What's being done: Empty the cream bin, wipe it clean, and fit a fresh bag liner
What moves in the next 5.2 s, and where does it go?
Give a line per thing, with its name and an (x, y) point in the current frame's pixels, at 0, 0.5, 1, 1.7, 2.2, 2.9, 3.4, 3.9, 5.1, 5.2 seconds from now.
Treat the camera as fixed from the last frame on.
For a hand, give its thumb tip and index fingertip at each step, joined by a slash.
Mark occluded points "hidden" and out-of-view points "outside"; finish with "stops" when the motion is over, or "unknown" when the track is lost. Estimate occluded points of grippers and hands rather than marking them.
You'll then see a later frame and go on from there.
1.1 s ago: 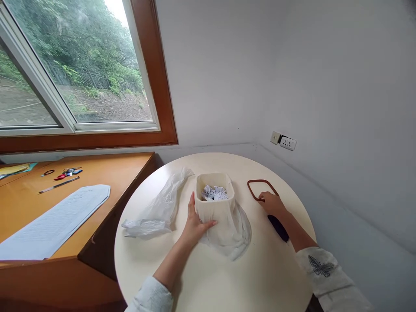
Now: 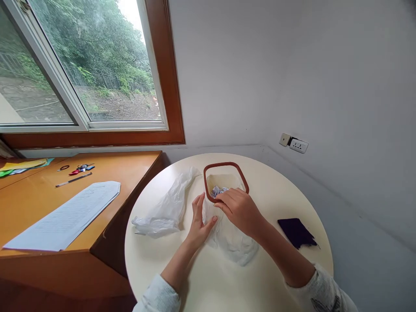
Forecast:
cream plastic bin: (222, 208) (222, 209) (222, 210) (223, 210) (223, 210) (222, 212) (226, 207) (229, 205) (232, 197) (232, 196)
white bag liner with crumpled paper: (228, 228) (228, 229) (228, 230) (229, 222) (229, 223) (227, 224) (227, 220) (230, 219) (231, 206) (230, 206)
brown bin rim ring: (226, 182) (225, 187) (224, 187) (222, 187) (222, 187) (223, 184) (267, 164) (272, 178) (278, 182) (277, 182)
left hand: (215, 216)/(205, 194) (215, 216)/(203, 194) (215, 217)/(203, 194) (215, 216)/(202, 194) (217, 217)/(205, 194) (218, 218)/(206, 194) (223, 179)/(219, 164) (242, 191)/(232, 173) (217, 191)/(220, 193) (218, 193)/(221, 195)
right hand: (217, 201)/(218, 203) (214, 200)/(215, 202) (214, 203)/(213, 200) (209, 191)/(208, 177) (210, 190)/(208, 176) (210, 188)/(212, 197) (262, 176)/(265, 189) (267, 189)/(276, 203) (272, 193)/(281, 207) (271, 192)/(279, 206)

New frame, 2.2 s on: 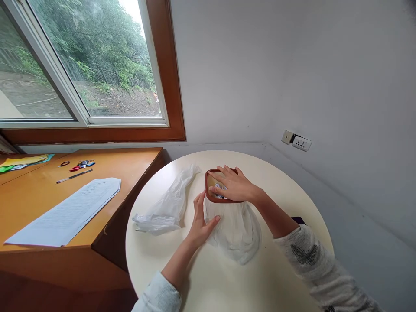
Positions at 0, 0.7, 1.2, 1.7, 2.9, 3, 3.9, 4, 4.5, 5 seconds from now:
cream plastic bin: (225, 208) (224, 211) (228, 206) (231, 203) (234, 195) (234, 194) (229, 202) stops
white bag liner with crumpled paper: (231, 221) (229, 223) (229, 218) (232, 217) (233, 205) (232, 204) (229, 214) stops
brown bin rim ring: (224, 185) (226, 182) (272, 162) (276, 176) (282, 180) (282, 180) (239, 177) (233, 180) (232, 182) (230, 182)
left hand: (218, 215)/(206, 192) (219, 216)/(207, 192) (225, 177)/(220, 162) (245, 190)/(234, 171) (219, 189)/(222, 191) (220, 191)/(223, 193) (221, 174)/(216, 182) (219, 173)/(215, 182) (216, 176)/(213, 183) (215, 177)/(213, 165)
right hand: (211, 188)/(209, 174) (212, 186)/(214, 195) (266, 175)/(270, 187) (272, 188)/(280, 202) (276, 192)/(286, 206) (276, 191)/(283, 205) (236, 197)/(233, 196) (235, 198)/(230, 195) (241, 198)/(231, 195) (244, 185)/(239, 176)

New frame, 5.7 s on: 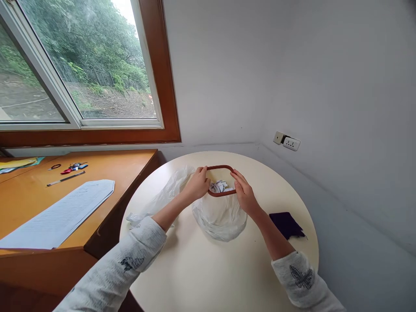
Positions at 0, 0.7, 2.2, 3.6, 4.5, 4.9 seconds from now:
cream plastic bin: (221, 198) (221, 198) (201, 177) stops
white bag liner with crumpled paper: (220, 209) (220, 209) (200, 184) stops
brown bin rim ring: (222, 180) (222, 181) (201, 161) stops
purple cloth: (287, 224) (287, 224) (287, 224) (275, 230) (198, 227) (193, 219)
left hand: (207, 177)/(207, 166) (201, 177)/(202, 171) (199, 196)/(193, 184) (196, 192)/(193, 184) (186, 189)/(184, 181) (186, 191)/(184, 183)
right hand: (236, 181)/(230, 172) (241, 182)/(240, 170) (206, 186)/(211, 174) (268, 235)/(267, 214) (192, 238)/(187, 217) (183, 228)/(177, 210)

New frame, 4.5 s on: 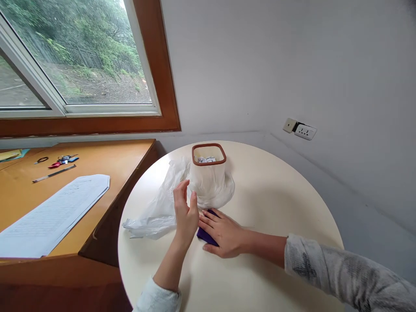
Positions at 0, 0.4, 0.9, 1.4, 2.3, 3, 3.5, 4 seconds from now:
purple cloth: (207, 230) (200, 219) (194, 216) stops
left hand: (194, 191)/(190, 181) (194, 193)/(191, 182) (204, 203)/(202, 186) (251, 251)/(248, 218) unknown
right hand: (204, 249)/(196, 221) (191, 235)/(182, 213) (236, 218)/(228, 218) (265, 242)/(254, 214) unknown

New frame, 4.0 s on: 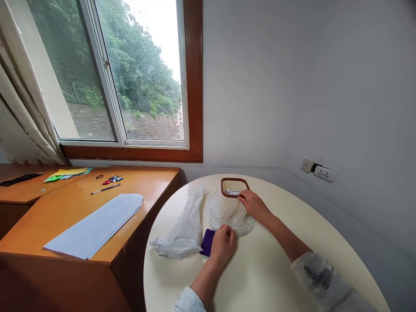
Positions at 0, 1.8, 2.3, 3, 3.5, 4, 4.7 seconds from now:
cream plastic bin: (233, 201) (249, 234) (250, 236) (251, 237) (252, 236) (254, 233) (255, 232)
white bag liner with crumpled paper: (230, 211) (249, 249) (250, 251) (250, 252) stops
brown bin rim ring: (235, 187) (249, 210) (288, 181) (282, 206) (279, 202) stops
right hand: (240, 197)/(238, 198) (266, 224)/(263, 226) (289, 200)/(287, 198) (279, 211)/(278, 213) (278, 206)/(276, 209) stops

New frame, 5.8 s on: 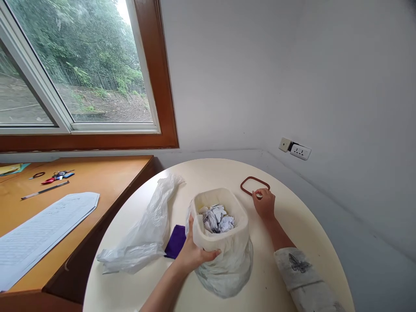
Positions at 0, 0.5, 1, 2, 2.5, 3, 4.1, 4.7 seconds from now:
white bag liner with crumpled paper: (222, 249) (223, 250) (222, 249) (222, 243) (221, 229) (228, 230) (213, 207) (215, 188)
left hand: (219, 251)/(200, 211) (222, 254)/(199, 209) (187, 222)/(191, 208) (189, 227)/(195, 219) (173, 218)/(179, 204) (165, 216)/(168, 191) (242, 143)/(241, 136) unknown
right hand: (255, 192)/(256, 195) (247, 204)/(250, 209) (247, 216)/(254, 224) (244, 222)/(244, 222) (265, 205)/(262, 206) (301, 194)/(291, 196) (243, 128)/(248, 138) (240, 194)/(231, 149)

